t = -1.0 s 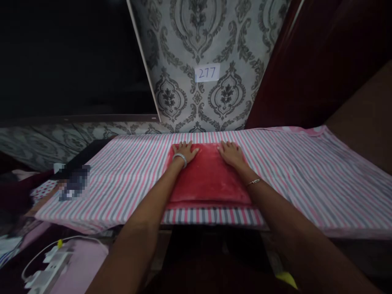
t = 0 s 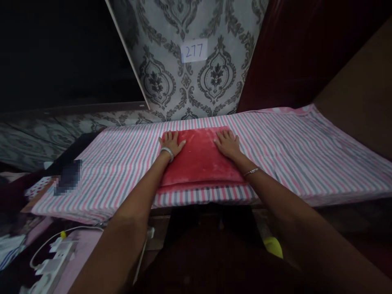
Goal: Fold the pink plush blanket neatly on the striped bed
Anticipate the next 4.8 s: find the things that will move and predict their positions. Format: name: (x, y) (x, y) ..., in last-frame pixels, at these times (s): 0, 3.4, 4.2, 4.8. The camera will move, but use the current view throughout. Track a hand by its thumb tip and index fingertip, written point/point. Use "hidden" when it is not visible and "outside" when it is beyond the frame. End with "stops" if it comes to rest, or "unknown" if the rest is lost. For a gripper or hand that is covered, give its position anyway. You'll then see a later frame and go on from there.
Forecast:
right hand: (213, 140)/(216, 132) (319, 162)/(328, 155) (221, 167)/(219, 155) (245, 177)/(234, 162)

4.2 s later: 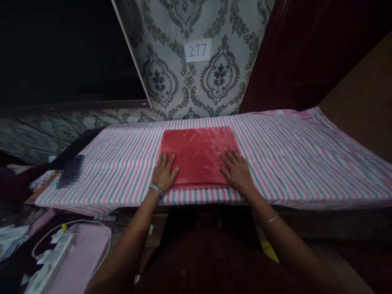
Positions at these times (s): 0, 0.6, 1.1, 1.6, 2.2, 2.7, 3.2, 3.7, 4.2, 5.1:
pink plush blanket: (199, 158) (200, 158) (201, 136) (201, 153) stops
left hand: (178, 169)/(173, 156) (159, 183)/(168, 170) (148, 103)/(148, 103) (177, 118)/(174, 116) (190, 136)/(185, 131) (187, 134)/(183, 129) (181, 132)/(175, 130) (201, 151)/(202, 142) (213, 182)/(213, 165) (194, 142)/(201, 134)
right hand: (220, 168)/(219, 156) (244, 179)/(233, 164) (263, 98)/(256, 87) (228, 115)/(226, 112) (210, 133)/(212, 131) (212, 132)/(213, 129) (214, 132)/(216, 132) (205, 128)/(202, 124) (197, 140)/(193, 134) (192, 168)/(184, 157)

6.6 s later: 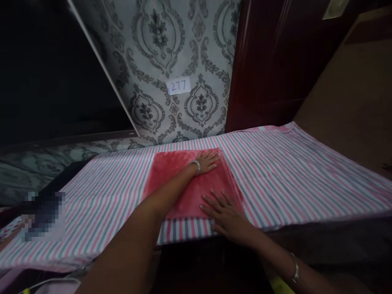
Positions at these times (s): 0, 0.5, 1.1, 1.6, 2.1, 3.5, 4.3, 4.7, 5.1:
left hand: (217, 165)/(221, 157) (188, 166)/(194, 160) (186, 168)/(191, 159) (172, 168)/(176, 160) (174, 165)/(177, 158) (221, 167)/(223, 158) (153, 163)/(150, 171) unknown
right hand: (212, 225)/(199, 208) (175, 210)/(165, 196) (178, 234)/(167, 216) (156, 219)/(147, 204) (163, 242)/(152, 223) (220, 219)/(210, 200) (225, 156)/(224, 159) (216, 153)/(218, 160) (213, 155)/(211, 160)

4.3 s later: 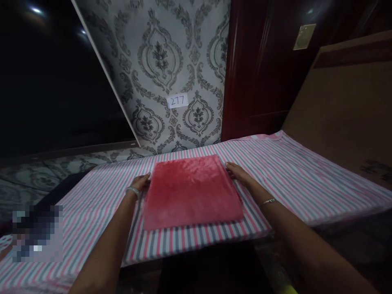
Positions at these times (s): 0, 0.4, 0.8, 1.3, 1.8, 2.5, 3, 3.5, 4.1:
pink plush blanket: (191, 191) (191, 191) (190, 190) (183, 135) (195, 187) stops
right hand: (223, 162)/(222, 166) (214, 160)/(216, 167) (212, 162)/(210, 167) (220, 128)/(223, 119) (234, 200)/(229, 191) (222, 213)/(214, 199) (208, 181)/(200, 172) (204, 163)/(202, 159) (187, 186)/(178, 177)

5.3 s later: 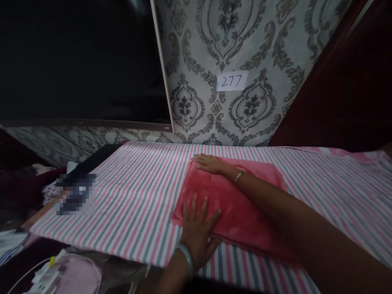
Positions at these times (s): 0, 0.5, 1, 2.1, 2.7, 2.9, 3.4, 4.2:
left hand: (217, 239)/(220, 210) (218, 238)/(219, 209) (214, 243)/(214, 215) (250, 259)/(254, 228) (304, 277)/(304, 237) (298, 283)/(300, 241) (298, 285)/(317, 263) (219, 247)/(222, 217)
right hand: (195, 168)/(191, 160) (197, 157)/(195, 149) (200, 200)/(189, 188) (241, 170)/(235, 161) (251, 179)/(243, 168) (249, 173)/(241, 163) (249, 166)/(244, 158) (197, 162)/(195, 155)

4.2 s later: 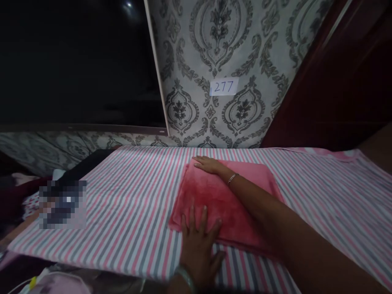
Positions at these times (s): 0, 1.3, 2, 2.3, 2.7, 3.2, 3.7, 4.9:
pink plush blanket: (228, 203) (226, 193) (250, 213) (252, 213) (251, 213) (247, 210) (245, 208) (245, 205)
right hand: (193, 166)/(191, 159) (274, 196)/(273, 183) (298, 212)/(294, 205) (302, 216)/(298, 211) (300, 214)/(296, 210) (299, 211)/(292, 203) stops

